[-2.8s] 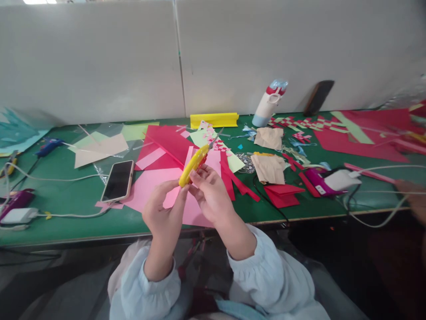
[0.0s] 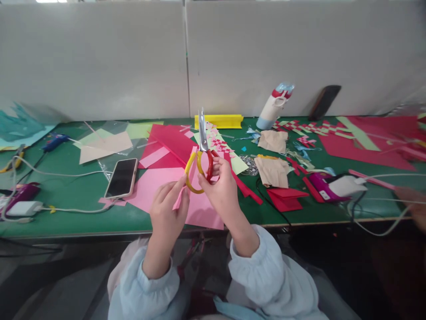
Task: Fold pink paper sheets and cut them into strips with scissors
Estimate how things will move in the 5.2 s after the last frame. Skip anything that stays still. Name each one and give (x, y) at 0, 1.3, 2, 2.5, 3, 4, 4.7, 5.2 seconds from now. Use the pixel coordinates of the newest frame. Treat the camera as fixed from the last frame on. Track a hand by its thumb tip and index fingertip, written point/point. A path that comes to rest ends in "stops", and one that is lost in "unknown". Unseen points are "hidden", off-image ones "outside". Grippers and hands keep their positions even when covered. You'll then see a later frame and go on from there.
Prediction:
scissors with yellow and red handles: (202, 152) (228, 181) (251, 173) (242, 186) (228, 255) (231, 276) (254, 221) (259, 226)
folded pink paper sheet: (206, 186) (200, 194) (120, 185) (171, 196) (171, 211) (179, 210) (200, 241) (201, 255)
left hand: (184, 192)/(189, 176) (173, 204)/(174, 207) (77, 204)/(72, 210) (186, 224)/(196, 219) (197, 268)/(191, 276) (203, 249)/(200, 253) (195, 315)/(192, 291) (192, 297)/(201, 316)
right hand: (198, 175)/(211, 161) (224, 196)/(233, 185) (240, 187)/(251, 183) (234, 199)/(242, 195) (225, 275)/(227, 257) (222, 294)/(226, 275) (241, 232)/(249, 227) (234, 237)/(249, 236)

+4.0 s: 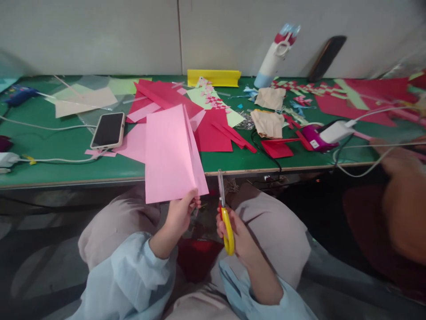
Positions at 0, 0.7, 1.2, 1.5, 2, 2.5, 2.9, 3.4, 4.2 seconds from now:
scissors with yellow and red handles: (224, 211) (248, 156) (253, 157) (251, 153) (230, 157) (205, 216) (263, 165) (283, 182) (210, 205)
folded pink paper sheet: (172, 154) (195, 186) (196, 190) (199, 192) (224, 222) (233, 291) (175, 232) (152, 126) (137, 159)
left hand: (198, 189)/(195, 195) (192, 240)/(188, 226) (188, 227)/(197, 241) (189, 230)/(201, 254) (163, 218)/(162, 217) (173, 216)/(172, 203) (136, 176)/(129, 173) (140, 170)/(132, 176) (159, 180)/(161, 182)
right hand: (216, 222)/(219, 212) (235, 164)/(242, 165) (229, 168)/(243, 171) (228, 169)/(240, 167) (218, 193)/(228, 164) (208, 263)/(207, 218) (253, 208)/(259, 173) (268, 216)/(270, 188) (201, 229)/(208, 212)

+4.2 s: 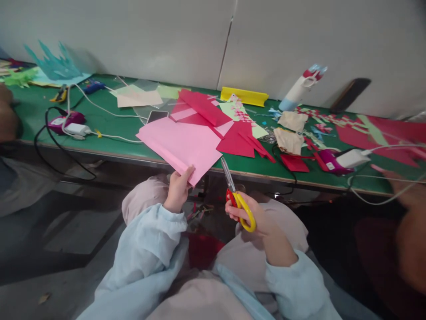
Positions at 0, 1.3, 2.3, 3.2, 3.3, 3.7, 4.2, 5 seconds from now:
scissors with yellow and red handles: (234, 193) (285, 202) (319, 216) (261, 201) (253, 215) (231, 226) (229, 222) (228, 215)
folded pink paper sheet: (181, 147) (224, 178) (246, 181) (222, 148) (222, 147) (221, 147) (218, 147) (217, 148)
left hand: (195, 166)/(193, 169) (205, 173)/(203, 175) (186, 158)/(193, 162) (221, 182)/(218, 191) (221, 182)/(217, 191) (219, 184)/(216, 193) (217, 185)/(214, 195) (216, 186)/(213, 197)
right hand: (226, 208)/(230, 200) (257, 207)/(271, 204) (285, 217)/(298, 212) (251, 209)/(253, 206) (248, 222)/(246, 221) (226, 238)/(227, 231) (227, 233)/(226, 230) (226, 225)/(227, 226)

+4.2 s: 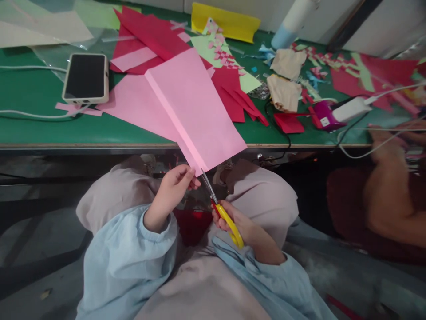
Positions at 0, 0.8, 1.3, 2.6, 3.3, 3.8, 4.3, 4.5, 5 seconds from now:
scissors with yellow and red handles: (218, 205) (216, 199) stops
right hand: (217, 221)/(216, 214) (216, 214)/(216, 210) (216, 210)/(217, 210) (215, 211)/(217, 212) (214, 211)/(214, 211) (214, 212)/(212, 210) (213, 217)/(217, 215) (214, 215)/(215, 214) (214, 213)/(216, 213)

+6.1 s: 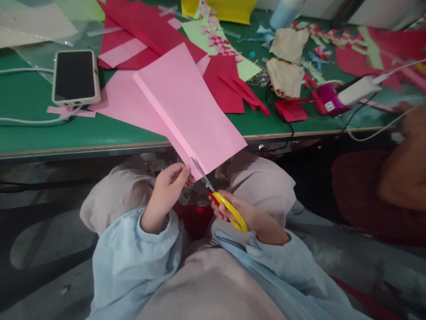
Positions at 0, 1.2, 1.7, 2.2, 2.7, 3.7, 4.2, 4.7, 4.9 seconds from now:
folded pink paper sheet: (188, 110) (189, 115) (190, 119) (190, 121) (189, 122) (191, 122) (191, 123) (190, 124) (188, 125)
left hand: (191, 167)/(193, 180) (190, 166)/(192, 179) (191, 166)/(192, 177) (191, 166)/(192, 178) (192, 166)/(191, 180) (193, 168)/(192, 181) (194, 168)/(193, 182) (184, 161)/(189, 174) (184, 161)/(185, 172)

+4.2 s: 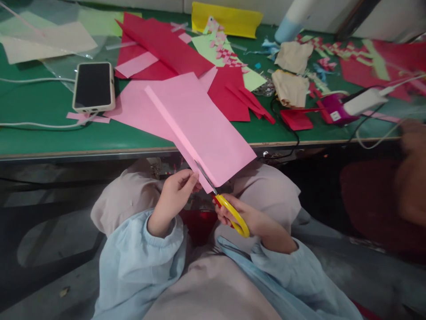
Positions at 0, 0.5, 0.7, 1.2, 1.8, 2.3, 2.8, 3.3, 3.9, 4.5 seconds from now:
scissors with yellow and red handles: (218, 196) (217, 197) (217, 198) (218, 198) (218, 198) (217, 196) (216, 196) (216, 195) (216, 196) (230, 216)
left hand: (200, 174)/(199, 187) (191, 166)/(195, 179) (190, 166)/(192, 177) (193, 169)/(193, 180) (193, 169)/(193, 181) (194, 170)/(194, 182) (195, 170)/(195, 182) (196, 171)/(195, 183) (188, 166)/(188, 175) (183, 163)/(185, 170)
right hand: (218, 210)/(221, 209) (219, 214)/(220, 209) (220, 213)/(220, 212) (218, 213)/(215, 208) (219, 216)/(217, 207) (216, 211)/(213, 205) (216, 208)/(213, 206) (214, 209)/(214, 204) (216, 208)/(212, 204) (236, 233)/(231, 229)

